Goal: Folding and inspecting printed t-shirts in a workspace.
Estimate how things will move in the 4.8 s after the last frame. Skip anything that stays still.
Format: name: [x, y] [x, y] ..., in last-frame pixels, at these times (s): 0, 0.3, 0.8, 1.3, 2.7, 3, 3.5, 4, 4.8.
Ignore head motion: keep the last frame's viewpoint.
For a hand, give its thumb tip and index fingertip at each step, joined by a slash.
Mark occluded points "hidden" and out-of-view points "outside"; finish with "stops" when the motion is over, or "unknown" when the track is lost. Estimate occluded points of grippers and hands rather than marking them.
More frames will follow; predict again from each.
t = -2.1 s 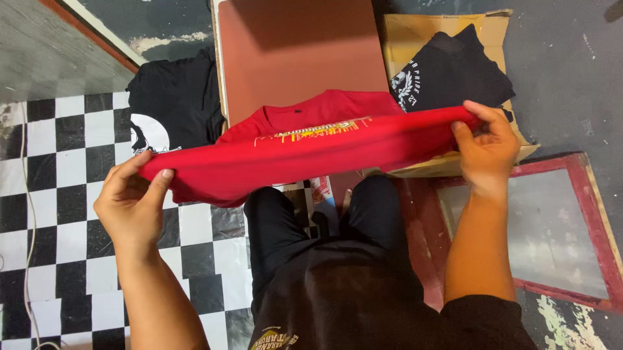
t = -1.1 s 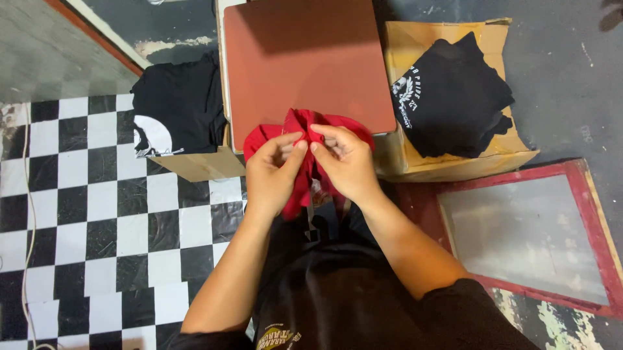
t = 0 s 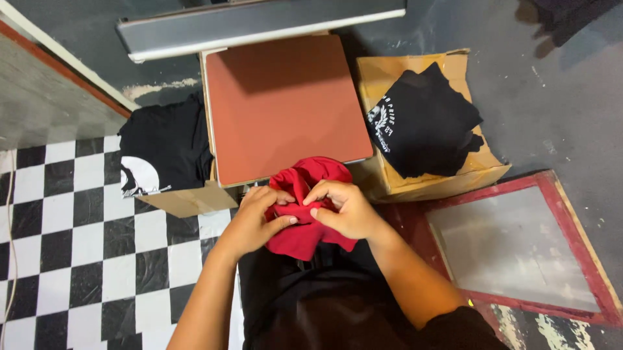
red t-shirt with yellow and white print: [310, 208] [307, 231] [315, 200] [296, 197] [143, 190] [119, 126] [163, 132] stops
black t-shirt with white skull and laurel print: [423, 119] [423, 119] [423, 119] [423, 119] [423, 119] [423, 119] [423, 119] [423, 119] [421, 106]
left hand: [293, 221]/[289, 200] [288, 238]/[285, 214] [263, 223]/[253, 214] [242, 209]/[231, 203] [43, 180]/[38, 178] [33, 162]/[26, 156] [154, 205]/[147, 196] [232, 183]/[228, 175] [319, 160]/[318, 152]
right hand: [314, 211]/[308, 203] [331, 208]/[324, 200] [371, 173]/[372, 162] [347, 175]/[344, 166] [176, 154]/[170, 147] [166, 139]/[155, 129] [244, 181]/[242, 178] [337, 166]/[335, 162] [374, 130]/[377, 128]

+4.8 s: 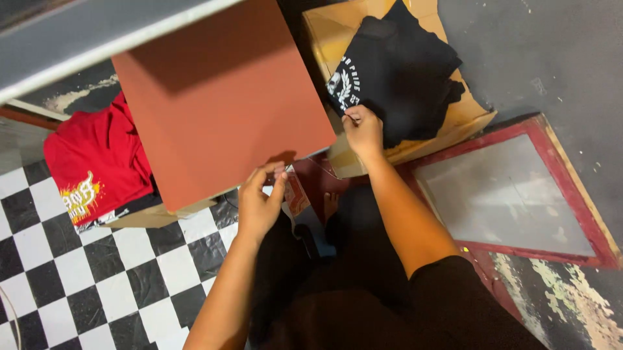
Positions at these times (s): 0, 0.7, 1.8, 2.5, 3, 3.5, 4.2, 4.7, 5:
black t-shirt with white skull and laurel print: [394, 76] [406, 87] [293, 249] [292, 250] [276, 243] [277, 248] [265, 197] [262, 157] [267, 164]
left hand: [283, 173]/[281, 163] [285, 185]/[285, 177] [245, 228]/[258, 224] [245, 240]/[250, 243] [214, 246]/[211, 239] [208, 242]/[201, 236] [152, 194]/[146, 184] [193, 190]/[173, 183] [191, 188]/[174, 186]
right hand: [344, 115]/[347, 112] [371, 100]/[373, 92] [301, 213]/[299, 191] [299, 218]/[295, 218] [304, 256]/[302, 235] [297, 235]/[298, 233] [311, 145]/[311, 132] [324, 130]/[340, 116] [327, 136]/[341, 126]

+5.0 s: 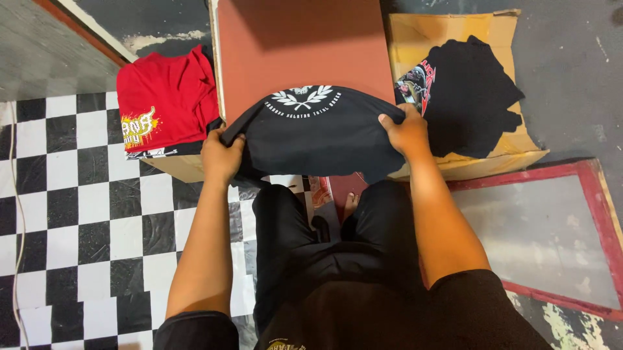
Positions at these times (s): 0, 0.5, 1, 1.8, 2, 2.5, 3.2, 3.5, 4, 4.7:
black t-shirt with white skull and laurel print: [313, 133] [316, 154] [317, 161] [313, 169] [309, 179] [336, 50] [307, 116] [307, 118] [307, 110] [307, 110]
left hand: [242, 136]/[225, 131] [244, 168]/[228, 165] [244, 174]/[228, 170] [215, 179]/[214, 181] [189, 167]/[208, 156] [99, 51]/[104, 40] [207, 188]/[219, 171] [210, 193]/[223, 176] [264, 161]/[266, 149] [317, 154]/[303, 126]
right hand: [381, 117]/[396, 111] [387, 144]/[400, 134] [388, 149]/[400, 142] [414, 152]/[417, 150] [424, 148]/[423, 145] [480, 29]/[497, 4] [421, 158]/[410, 149] [422, 163]/[414, 158] [365, 142]/[364, 133] [329, 144]/[323, 127]

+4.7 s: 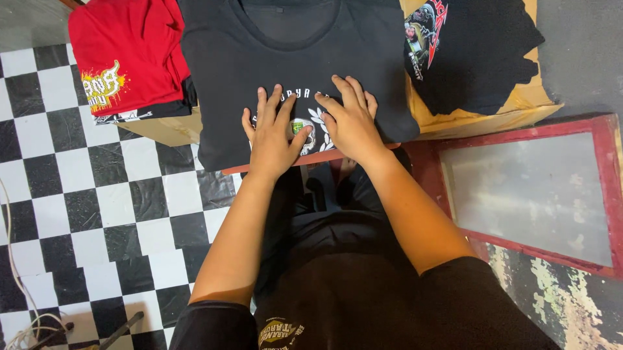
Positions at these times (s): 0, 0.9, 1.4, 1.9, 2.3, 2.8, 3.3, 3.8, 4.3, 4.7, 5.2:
left hand: [310, 129]/[294, 96] [311, 128]/[293, 96] [311, 128]/[293, 99] [315, 101]/[309, 84] [316, 95]/[303, 82] [313, 96]/[304, 79] [312, 96]/[305, 79] [324, 97]/[302, 77] [320, 99]/[302, 78] [320, 100]/[302, 78] [312, 100]/[302, 80]
right hand: [324, 117]/[317, 97] [323, 117]/[321, 97] [323, 115]/[322, 92] [327, 107]/[327, 86] [335, 100]/[336, 83] [326, 94]/[336, 84] [329, 92]/[336, 81] [331, 99]/[333, 83] [331, 98]/[333, 83] [340, 96]/[334, 83] [339, 106]/[331, 87]

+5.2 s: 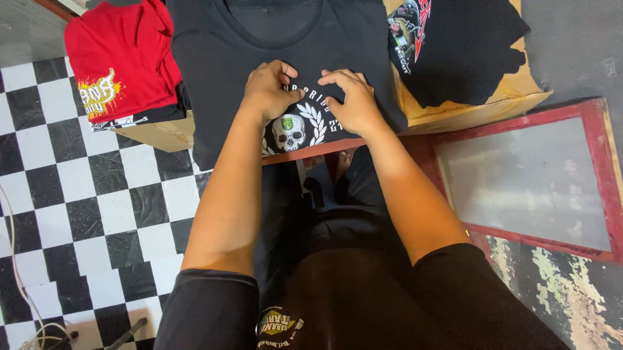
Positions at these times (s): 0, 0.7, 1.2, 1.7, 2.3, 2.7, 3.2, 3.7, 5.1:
black t-shirt with white skull and laurel print: [287, 78] [287, 78] [287, 78] [287, 78] [287, 78] [287, 78] [287, 78] [287, 78] [277, 65]
left hand: [303, 97]/[292, 78] [286, 88]/[291, 69] [277, 90]/[263, 72] [270, 96]/[266, 76] [272, 98]/[265, 77] [270, 101]/[265, 75] [273, 96]/[262, 72] [254, 75]/[243, 54] [254, 183]/[257, 172]
right hand: [329, 101]/[320, 82] [311, 113]/[296, 85] [310, 113]/[299, 83] [312, 116]/[296, 96] [318, 120]/[302, 102] [317, 120]/[302, 101] [317, 120]/[300, 100] [316, 122]/[300, 100] [324, 106]/[303, 65]

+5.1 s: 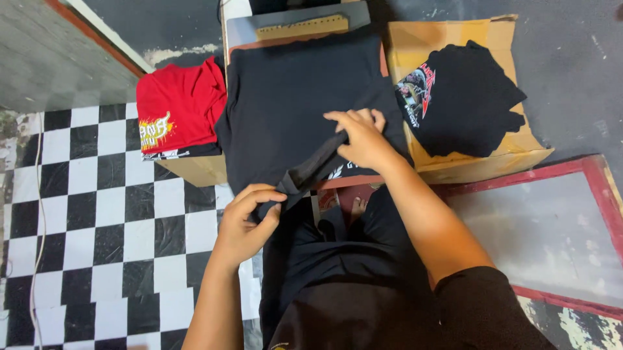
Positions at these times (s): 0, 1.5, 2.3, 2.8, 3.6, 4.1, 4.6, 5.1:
left hand: [278, 209]/[282, 199] [254, 169]/[251, 162] [267, 173]/[256, 158] [299, 171]/[292, 155] [320, 165]/[318, 158] [323, 167]/[318, 158] [322, 166]/[319, 162] [317, 165]/[311, 164]
right hand: [342, 151]/[326, 117] [388, 175]/[397, 166] [372, 156]/[369, 147] [350, 166]/[349, 159] [334, 170]/[337, 161] [333, 169]/[335, 160] [331, 169]/[332, 162] [329, 170]/[329, 163]

